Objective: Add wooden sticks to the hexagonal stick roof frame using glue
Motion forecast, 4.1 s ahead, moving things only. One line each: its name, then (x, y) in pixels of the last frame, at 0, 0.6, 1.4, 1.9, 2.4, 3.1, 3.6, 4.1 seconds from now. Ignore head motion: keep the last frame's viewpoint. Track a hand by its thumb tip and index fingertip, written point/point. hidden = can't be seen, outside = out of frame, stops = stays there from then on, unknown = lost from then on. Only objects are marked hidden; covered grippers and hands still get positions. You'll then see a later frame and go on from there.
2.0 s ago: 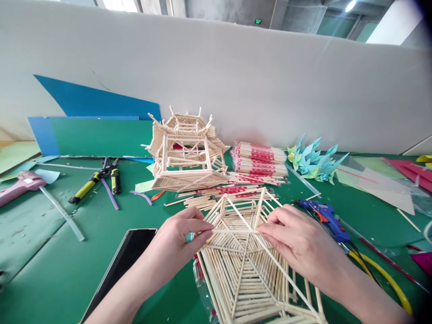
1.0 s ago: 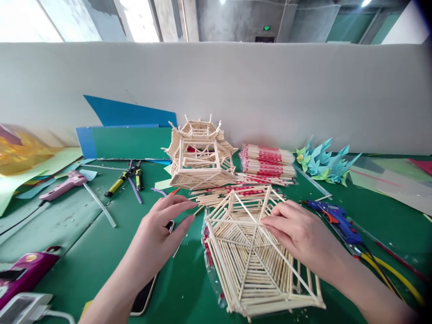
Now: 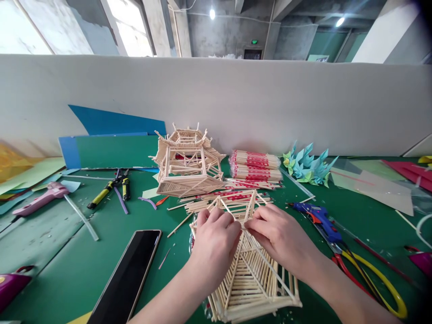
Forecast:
thin wooden stick: (243, 228) (243, 225) (247, 227) (244, 228) (226, 229) (246, 227) stops
left hand: (238, 229)/(241, 235) (238, 230)/(237, 238) (238, 229)/(239, 237) (234, 232)/(241, 228) (233, 281)/(239, 287) (238, 228)/(243, 229) (238, 226)/(240, 234) (238, 226)/(242, 234)
right hand: (251, 226)/(248, 233) (250, 228)/(249, 236) (259, 227)/(252, 227) (262, 227)/(253, 229) (261, 229)/(258, 237) (261, 227)/(252, 228) (262, 227)/(254, 229) (261, 225)/(255, 229)

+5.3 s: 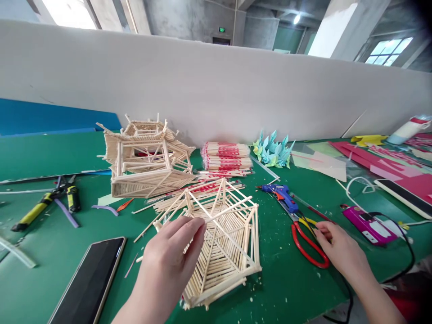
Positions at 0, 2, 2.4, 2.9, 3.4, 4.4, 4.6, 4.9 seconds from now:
thin wooden stick: (208, 220) (212, 190) (207, 186) (226, 197) (232, 197) (240, 208) (240, 199) (228, 190)
red and yellow handled scissors: (304, 230) (260, 230) (260, 228) (253, 227) (264, 232) (270, 238) (267, 233) (259, 224)
left hand: (203, 233)/(208, 230) (206, 203)/(207, 209) (202, 201)/(203, 205) (217, 209)/(220, 214) (222, 207)/(224, 214) (228, 217)/(230, 233) (226, 210)/(229, 223) (219, 200)/(223, 208)
right hand: (317, 231)/(316, 229) (269, 262)/(261, 216) (266, 256)/(258, 212) (254, 254)/(250, 214) (260, 249)/(256, 211) (261, 264)/(262, 218) (258, 250)/(257, 212) (251, 246)/(254, 207)

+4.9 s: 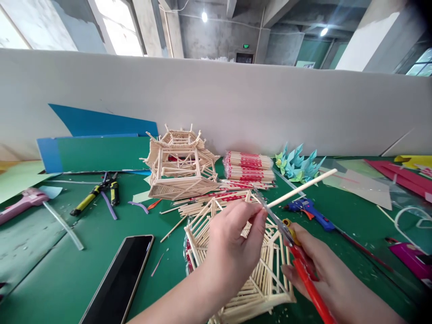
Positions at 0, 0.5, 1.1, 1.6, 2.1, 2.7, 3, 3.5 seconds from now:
thin wooden stick: (271, 205) (275, 217) (283, 228) (283, 232) (280, 225) (278, 217) (272, 207) (260, 206)
red and yellow handled scissors: (293, 245) (298, 253) (304, 261) (305, 262) (300, 261) (298, 257) (297, 242) (294, 239)
left hand: (261, 214)/(267, 223) (265, 226)/(267, 243) (276, 236)/(280, 248) (275, 240)/(281, 255) (269, 240)/(277, 259) (268, 230)/(269, 251) (268, 214)/(267, 226) (258, 213)/(262, 223)
right hand: (284, 268)/(284, 224) (293, 277)/(285, 231) (298, 281)/(294, 236) (294, 292)/(290, 240) (289, 282)/(289, 239) (285, 282)/(278, 233) (287, 266)/(279, 219) (282, 256)/(289, 250)

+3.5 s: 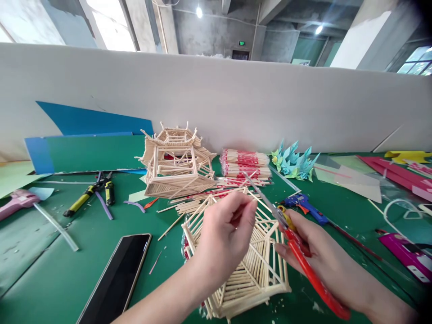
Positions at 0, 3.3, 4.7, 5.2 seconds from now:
red and yellow handled scissors: (289, 232) (300, 243) stops
right hand: (277, 249)/(284, 243) (240, 187)/(238, 182) unknown

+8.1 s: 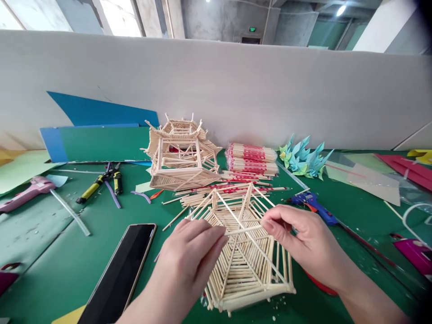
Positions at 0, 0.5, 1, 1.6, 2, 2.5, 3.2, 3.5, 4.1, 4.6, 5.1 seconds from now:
thin wooden stick: (233, 233) (224, 239) (209, 225) (208, 221) (217, 219) (222, 219) (222, 220) (222, 220) (214, 224) (233, 222) (236, 219)
left hand: (222, 240)/(229, 237) (205, 250)/(212, 247) (178, 241)/(181, 236) (183, 225)/(189, 219) (204, 221)/(210, 225) (208, 218)/(210, 227) (208, 219)/(205, 231) (208, 218)/(205, 230) (165, 213)/(180, 207) (228, 223)/(231, 228) (224, 223)/(230, 232)
right hand: (265, 225)/(267, 235) (252, 230)/(256, 240) (241, 221)/(243, 231) (235, 220)/(237, 230) (235, 219)/(236, 229) (247, 217)/(240, 221) (244, 221)/(244, 225) (243, 221)/(244, 226) (243, 223)/(246, 229) (242, 220)/(246, 226) (249, 218)/(242, 225)

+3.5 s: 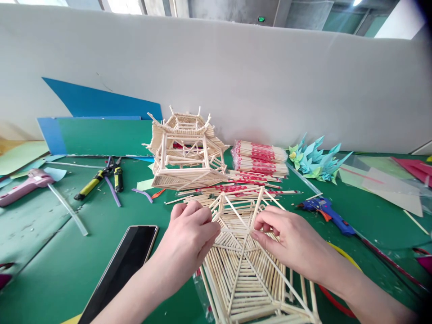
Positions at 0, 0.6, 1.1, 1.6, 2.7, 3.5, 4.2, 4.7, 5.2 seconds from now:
thin wooden stick: (233, 229) (224, 234) (246, 233) (249, 229) (260, 230) (258, 254) (257, 233) (272, 235) (269, 242)
red and yellow handled scissors: (334, 274) (334, 274) (334, 274) (334, 274) (334, 274) (323, 260) (317, 263) (311, 267) (302, 265)
left hand: (217, 228)/(214, 241) (170, 222)/(186, 214) (241, 234)/(244, 240) (236, 233)/(242, 244) (241, 234)/(253, 241) (248, 266)/(266, 255) (263, 255)/(269, 235) (272, 245)/(280, 238) (267, 250)/(285, 242)
right hand: (258, 233)/(259, 239) (258, 234)/(260, 242) (256, 232)/(261, 238) (265, 230)/(257, 237) (291, 216)/(281, 210) (338, 261)/(337, 262) unknown

